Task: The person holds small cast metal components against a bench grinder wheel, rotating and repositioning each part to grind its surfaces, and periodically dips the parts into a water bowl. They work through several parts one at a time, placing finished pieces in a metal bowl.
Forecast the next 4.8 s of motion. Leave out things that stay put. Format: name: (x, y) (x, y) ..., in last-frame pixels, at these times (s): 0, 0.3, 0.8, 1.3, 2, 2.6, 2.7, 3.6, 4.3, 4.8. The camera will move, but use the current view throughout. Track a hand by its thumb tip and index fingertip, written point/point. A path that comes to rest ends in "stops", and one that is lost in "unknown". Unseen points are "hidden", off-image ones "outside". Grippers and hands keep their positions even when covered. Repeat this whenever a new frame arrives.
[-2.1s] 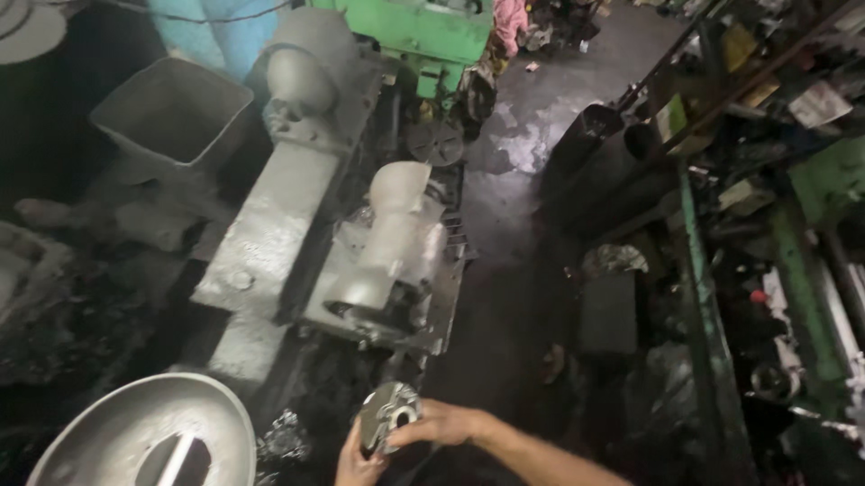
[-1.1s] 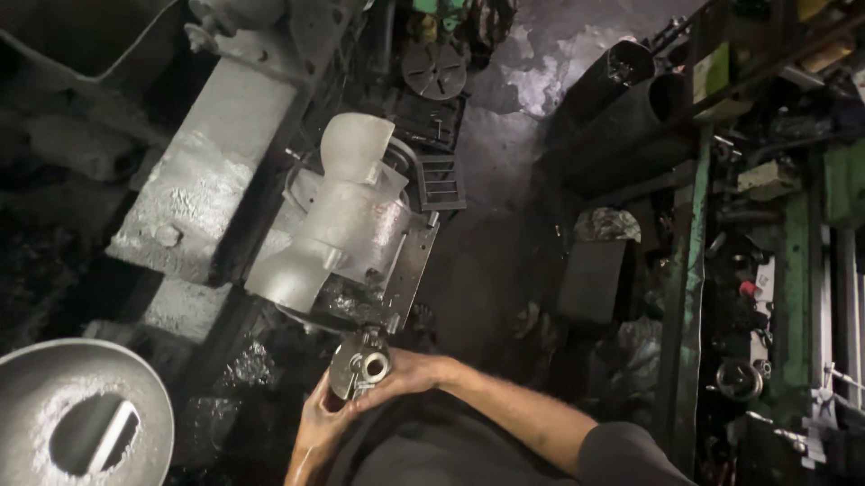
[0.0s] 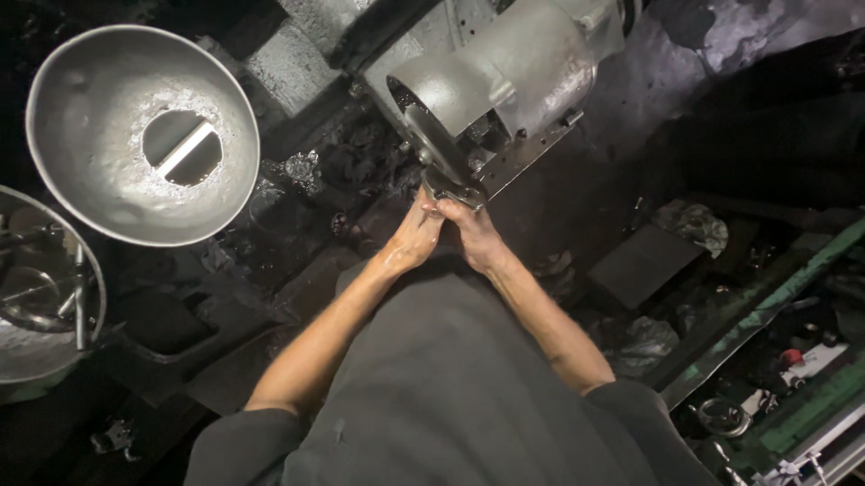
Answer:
round metal crank disc with shaft: (454, 192) (465, 191) (439, 187) (439, 206) (448, 194) (442, 222) (442, 203) (431, 200) (457, 196) (501, 213)
left hand: (447, 208)/(450, 177) (457, 204)/(459, 169) (418, 213)/(438, 173) (422, 231)/(438, 194) (429, 221)/(454, 186) (420, 249)/(440, 202) (420, 223)/(432, 187) (411, 229)/(423, 185) (440, 211)/(454, 181) (481, 233)/(504, 209)
right hand: (444, 206)/(433, 198) (454, 206)/(442, 198) (432, 206)/(419, 198) (436, 238)/(420, 219) (449, 220)/(433, 203) (446, 249)/(422, 223) (450, 224)/(424, 210) (437, 226)/(419, 211) (455, 211)/(439, 202) (481, 244)/(473, 223)

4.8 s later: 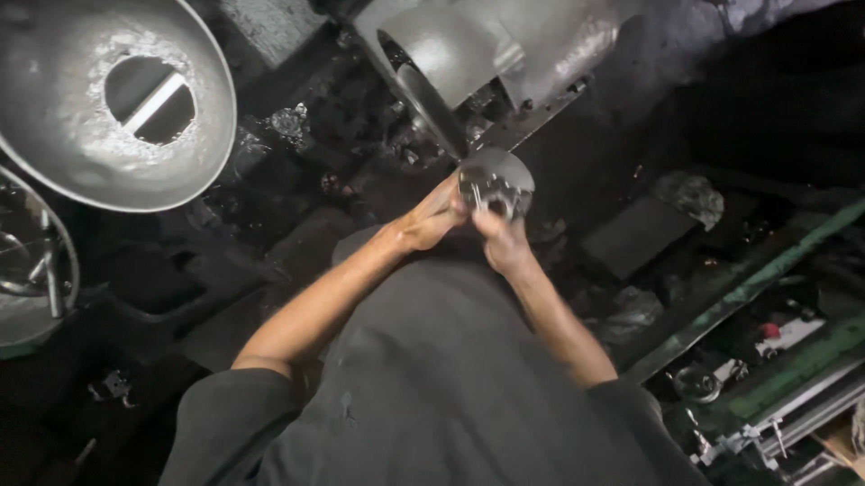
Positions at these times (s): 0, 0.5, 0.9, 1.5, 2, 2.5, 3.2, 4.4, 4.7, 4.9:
round metal crank disc with shaft: (495, 185) (465, 194) (449, 165) (501, 208) (441, 169) (438, 157) (477, 226) (465, 198) (472, 187) (468, 169)
left hand: (473, 208)/(498, 180) (426, 210)/(456, 187) (421, 183)/(439, 150) (460, 232)/(492, 182) (431, 201)/(436, 172) (438, 181)/(445, 161) (440, 246)/(477, 201) (435, 210)/(455, 166) (448, 211)/(464, 185) (445, 179)/(454, 182)
right hand: (473, 216)/(465, 193) (471, 223)/(446, 199) (461, 181)/(434, 165) (481, 248)/(470, 206) (451, 193)/(429, 177) (447, 175)/(435, 160) (481, 273)/(460, 219) (459, 225)/(450, 185) (488, 213)/(447, 194) (485, 197)/(437, 180)

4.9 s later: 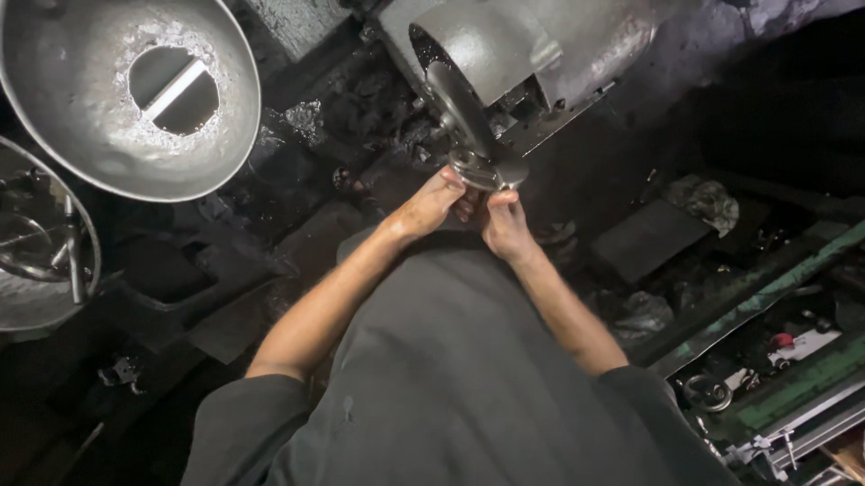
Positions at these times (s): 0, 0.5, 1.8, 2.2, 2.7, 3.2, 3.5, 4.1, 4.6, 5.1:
round metal crank disc with shaft: (488, 169) (471, 151) (477, 152) (481, 149) (476, 144) (483, 148) (480, 226) (477, 150) (475, 225) (482, 172)
left hand: (465, 178)/(472, 181) (460, 160)/(466, 161) (475, 174)/(469, 171) (475, 173)/(470, 160) (478, 166)/(469, 160) (482, 171)/(478, 167) (457, 276)/(484, 200) (458, 180)/(471, 149) (444, 286)/(472, 183) (465, 204)/(472, 163)
right hand: (506, 197)/(457, 178) (498, 170)/(454, 156) (516, 143)/(471, 171) (510, 145)/(472, 169) (506, 137)/(457, 159) (521, 145)/(466, 170) (536, 205)/(489, 225) (499, 150)/(466, 160) (502, 191)/(464, 187) (516, 195)/(471, 184)

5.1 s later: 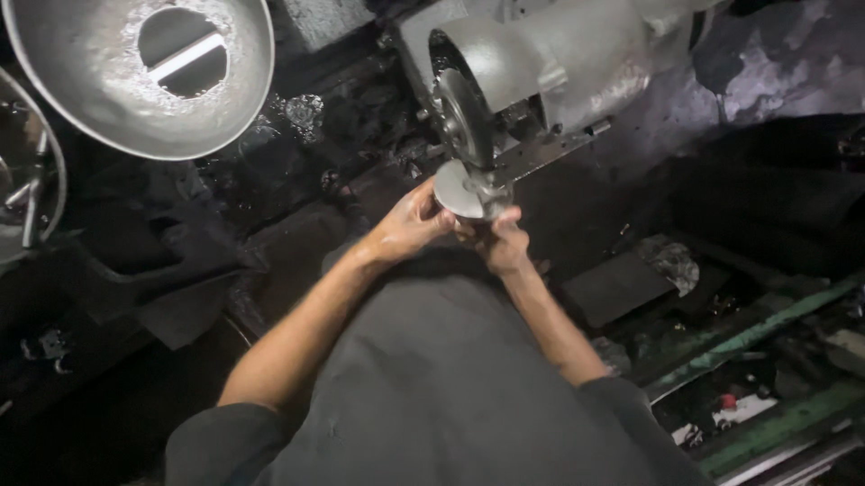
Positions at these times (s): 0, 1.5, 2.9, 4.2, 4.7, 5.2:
round metal crank disc with shaft: (473, 190) (516, 181) (495, 200) (502, 210) (490, 171) (507, 224)
left hand: (454, 216)/(465, 180) (485, 186)/(493, 182) (482, 209)/(487, 196) (490, 224)/(491, 192) (473, 173)/(474, 175) (466, 216)/(490, 198)
right hand: (502, 218)/(460, 202) (508, 207)/(514, 168) (541, 190)/(481, 194) (543, 195)/(478, 204) (528, 170)/(469, 167) (508, 240)/(505, 191)

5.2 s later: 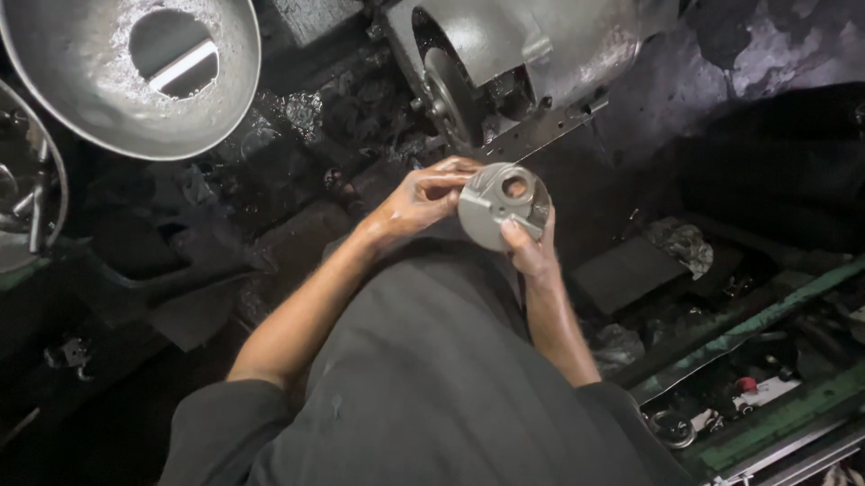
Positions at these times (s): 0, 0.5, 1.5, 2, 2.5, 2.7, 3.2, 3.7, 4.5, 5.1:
round metal crank disc with shaft: (504, 207) (501, 158) (475, 189) (472, 177) (479, 194) (486, 228) (477, 171) (489, 175) (466, 240) (503, 173)
left hand: (461, 200)/(486, 182) (464, 153)/(476, 158) (453, 189)/(465, 169) (448, 185)/(451, 152) (453, 203)/(470, 164) (443, 244)/(465, 195) (451, 162)/(459, 163) (460, 166)/(472, 159) (419, 229)/(436, 218) (466, 174)/(477, 177)
right hand: (505, 223)/(501, 174) (489, 174)/(491, 155) (530, 182)/(469, 164) (518, 163)/(449, 167) (525, 178)/(474, 165) (503, 239)/(470, 195) (467, 179)/(472, 163) (479, 188)/(487, 156) (469, 253)/(469, 215) (499, 197)/(500, 164)

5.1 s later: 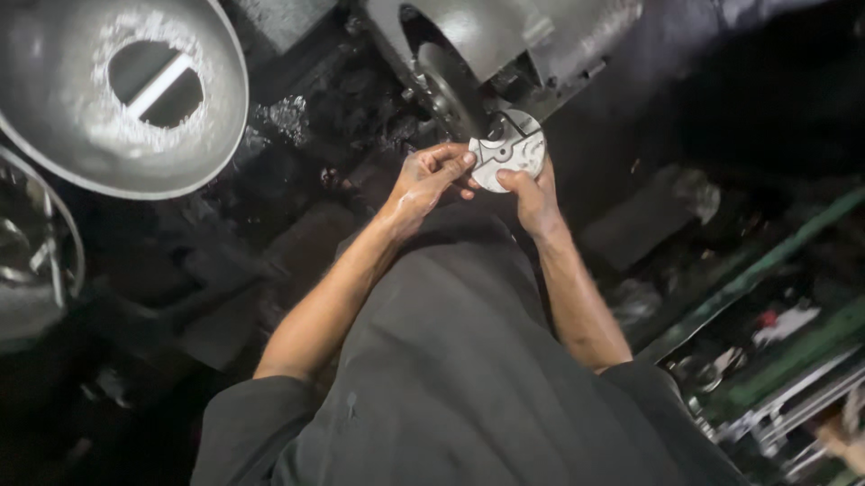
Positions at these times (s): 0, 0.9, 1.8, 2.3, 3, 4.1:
round metal crank disc with shaft: (507, 151) (487, 190) (468, 160) (479, 145) (442, 161) (473, 158)
left hand: (470, 159)/(481, 159) (475, 222)/(463, 173) (459, 173)/(454, 163) (476, 149)/(462, 163) (444, 188)/(435, 168) (475, 172)/(457, 161)
right hand: (507, 176)/(502, 141) (506, 120)/(455, 189) (487, 151)/(478, 173) (497, 132)/(483, 159) (463, 155)/(456, 190) (491, 159)/(481, 187)

